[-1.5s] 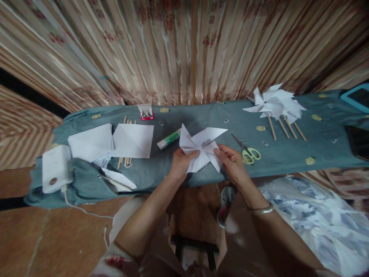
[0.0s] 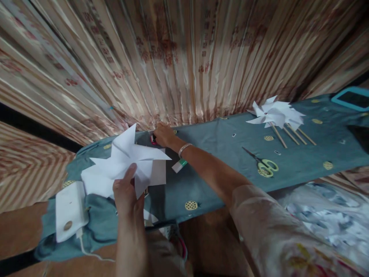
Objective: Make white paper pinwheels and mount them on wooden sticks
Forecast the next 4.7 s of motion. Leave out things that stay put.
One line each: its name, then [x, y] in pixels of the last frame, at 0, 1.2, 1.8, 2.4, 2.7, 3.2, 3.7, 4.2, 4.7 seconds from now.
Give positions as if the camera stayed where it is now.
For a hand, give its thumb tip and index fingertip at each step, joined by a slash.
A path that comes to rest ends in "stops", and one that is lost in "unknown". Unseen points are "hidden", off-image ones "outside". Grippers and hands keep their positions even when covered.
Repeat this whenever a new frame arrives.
white paper pinwheel: [131, 162] [137, 161] [140, 160] [148, 159] [176, 156] [204, 155] [210, 155] [212, 157] [228, 159]
left hand: [136, 165]/[133, 165] [140, 164]/[136, 161] [143, 163]/[140, 162] [151, 160]/[146, 158] [182, 157]/[175, 157] [208, 156]/[201, 154] [213, 156]/[206, 154] [215, 157]/[208, 155] [231, 161]/[225, 158]
right hand: [157, 137]/[157, 138] [153, 136]/[153, 140] [153, 135]/[154, 138] [181, 137]/[180, 144] [222, 156]/[222, 159] [228, 163]/[225, 165] [230, 166]/[227, 166] [237, 160]/[238, 162] [233, 164]/[232, 166]

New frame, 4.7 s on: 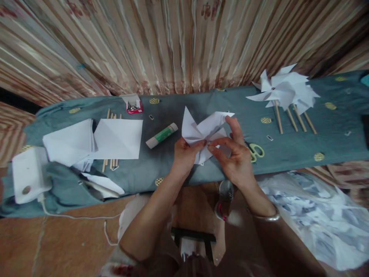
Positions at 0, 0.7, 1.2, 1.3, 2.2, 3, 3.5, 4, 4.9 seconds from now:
white paper pinwheel: [206, 140] [208, 141] [208, 141] [208, 142] [208, 142] [209, 142] [210, 143] [212, 145] [211, 148]
small metal thumbtack: [208, 143] [209, 144] [209, 144] [209, 145] [209, 145] [210, 144] [212, 146] [214, 147] [212, 150]
left hand: [208, 142]/[203, 138] [212, 144]/[205, 139] [212, 145]/[206, 140] [212, 146]/[206, 139] [212, 146]/[207, 140] [215, 145]/[209, 140] [216, 146]/[209, 141] [218, 147]/[210, 144] [215, 151]/[207, 145]
right hand: [210, 147]/[209, 148] [212, 146]/[212, 148] [212, 147]/[213, 148] [212, 147]/[213, 148] [212, 147]/[212, 148] [212, 145]/[220, 138] [213, 146]/[214, 140] [215, 148]/[215, 145] [218, 143]/[213, 149]

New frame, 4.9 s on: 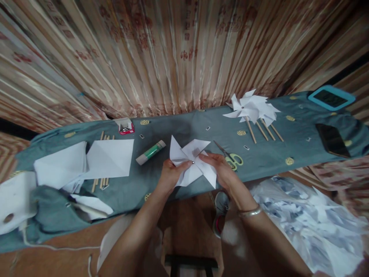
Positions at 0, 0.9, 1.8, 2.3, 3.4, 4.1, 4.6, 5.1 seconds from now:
right hand: [196, 156]/[195, 161] [191, 163]/[191, 160] [188, 163]/[189, 161] [188, 162]/[189, 162] [189, 160]/[190, 159] [187, 164]/[189, 162] [191, 160]/[189, 163] [186, 165]/[187, 164]

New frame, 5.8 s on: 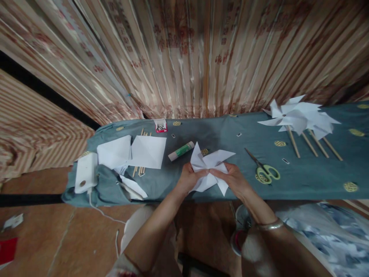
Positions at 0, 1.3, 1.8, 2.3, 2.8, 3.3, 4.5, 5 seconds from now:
white paper pinwheel: [208, 168] [222, 164] [224, 165] [225, 166] [226, 169] [251, 177] [228, 188] [228, 186]
wooden stick: [146, 152] [146, 152] [147, 163] [148, 175] [151, 182] [196, 195] [211, 181] [219, 180]
small metal thumbtack: [209, 170] [222, 164] [224, 165] [226, 166] [226, 169] hidden hidden hidden
right hand: [209, 170]/[210, 169] [223, 166]/[223, 162] [224, 168]/[225, 162] [226, 169]/[227, 163] [227, 171]/[226, 163] [254, 180]/[248, 171] [240, 189]/[231, 187] [240, 195]/[233, 181]

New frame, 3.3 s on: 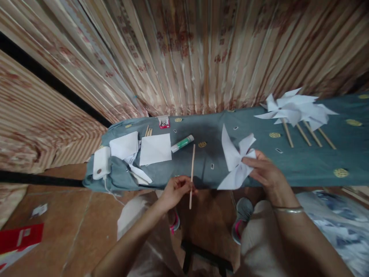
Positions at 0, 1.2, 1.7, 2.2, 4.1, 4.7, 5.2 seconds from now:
white paper pinwheel: [239, 159] [217, 168] [217, 166] [219, 163] [220, 164] [217, 167] [212, 171]
wooden stick: [192, 176] [206, 162] [213, 162] [216, 164] hidden [208, 192] [206, 201]
left hand: [199, 186]/[194, 191] [214, 153]/[215, 159] [217, 164]/[214, 165] [218, 165]/[212, 171] unknown
right hand: [239, 161]/[237, 156] [227, 168]/[220, 167] [226, 172]/[221, 161] [229, 170]/[225, 157] [232, 164]/[227, 163] [218, 167]/[218, 168] [216, 172]/[217, 174]

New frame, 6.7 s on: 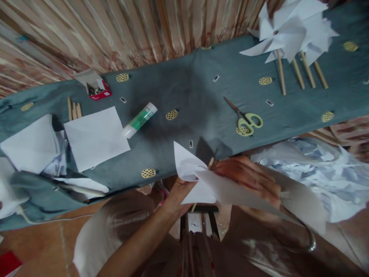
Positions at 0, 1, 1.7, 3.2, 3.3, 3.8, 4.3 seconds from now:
white paper pinwheel: [202, 177] [203, 170] [207, 162] [192, 155] stops
wooden stick: [201, 189] hidden [192, 202] [187, 198] stops
left hand: [211, 182]/[203, 178] [213, 183]/[201, 182] [210, 180]/[206, 174] [198, 177]/[193, 180] [198, 177]/[193, 180] [198, 177]/[192, 180] [196, 179]/[194, 179]
right hand: [225, 190]/[215, 176] [225, 180]/[213, 170] [210, 162]/[213, 165] [197, 155]/[198, 152] [197, 154]/[198, 152] [198, 152]/[199, 154] [198, 153]/[199, 155]

